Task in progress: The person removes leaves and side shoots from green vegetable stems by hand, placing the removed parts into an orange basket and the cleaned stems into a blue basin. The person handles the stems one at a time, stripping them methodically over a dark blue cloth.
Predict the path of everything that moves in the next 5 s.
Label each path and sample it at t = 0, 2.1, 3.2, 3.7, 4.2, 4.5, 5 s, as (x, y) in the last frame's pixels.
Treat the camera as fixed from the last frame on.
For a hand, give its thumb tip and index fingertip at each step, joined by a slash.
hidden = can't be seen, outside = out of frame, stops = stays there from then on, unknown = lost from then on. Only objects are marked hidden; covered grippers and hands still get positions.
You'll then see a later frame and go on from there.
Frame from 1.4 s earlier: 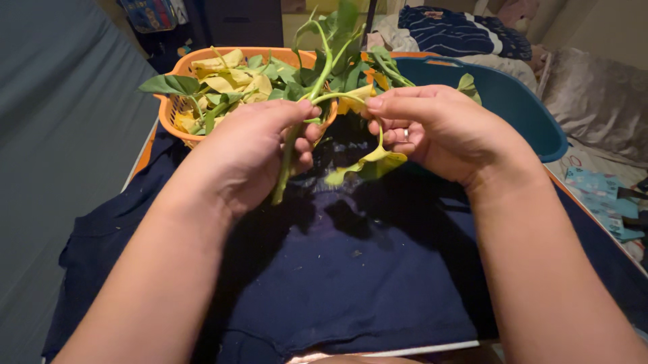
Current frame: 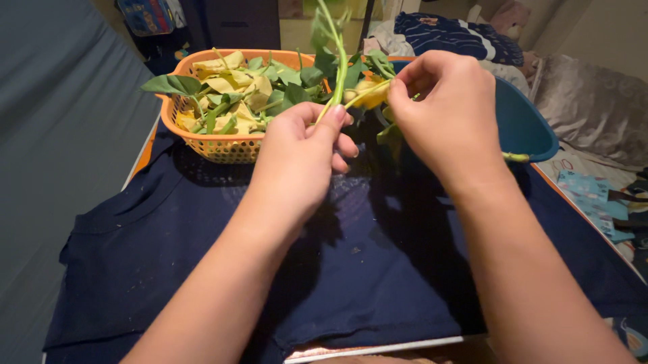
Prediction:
long green leafy stem: (337, 96) (308, 127) (318, 120) (318, 122) (327, 134) (323, 130) (326, 115)
pale yellow-green leaf: (389, 133) (251, 21) (210, 88) stops
small yellow leaf scrap: hidden (374, 202) (374, 202) (376, 208) (222, 16) hidden hidden
thin curved stalk tip: (383, 85) (353, 137) (368, 130) (368, 130) (368, 140) (365, 139) (372, 120)
short green side shoot: (356, 99) (320, 140) (331, 130) (331, 131) (336, 144) (333, 141) (336, 125)
left hand: (342, 109)/(351, 127) (299, 145)/(312, 154) (307, 137)/(322, 146) (306, 137)/(322, 146) (319, 150)/(330, 154) (315, 147)/(325, 156) (315, 133)/(329, 142)
right hand: (395, 80)/(404, 83) (290, 29)/(288, 33) (384, 209)/(389, 198) (380, 194)/(385, 196) outside (322, 12)/(322, 15) (446, 45)/(440, 47)

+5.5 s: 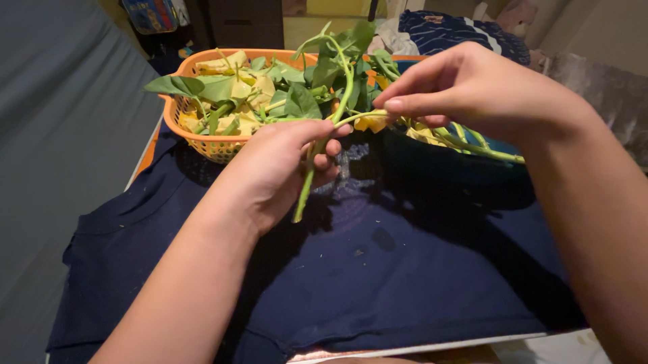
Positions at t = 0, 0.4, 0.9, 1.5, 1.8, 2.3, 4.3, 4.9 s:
long green leafy stem: (339, 111) (341, 111) (345, 115) (344, 136) (333, 132) (354, 103) (360, 126) (362, 125)
thin curved stalk tip: (382, 112) (371, 118) (428, 85) hidden hidden hidden hidden hidden
short green side shoot: (349, 119) (351, 120) (356, 124) (352, 144) (342, 140) (367, 104) hidden hidden
left hand: (327, 124)/(343, 135) (335, 120)/(351, 133) (342, 133)/(356, 143) (332, 152)/(344, 151) (322, 149)/(331, 152) (339, 115)/(348, 125) (340, 161)/(345, 132) (341, 159)/(334, 129)
right hand: (396, 108)/(382, 107) (373, 123)/(377, 122) (434, 53)/(430, 51) outside/(325, 7) (287, 31)/(279, 13) (418, 82)/(412, 65) (334, 13)/(327, 8) (448, 54)/(437, 44)

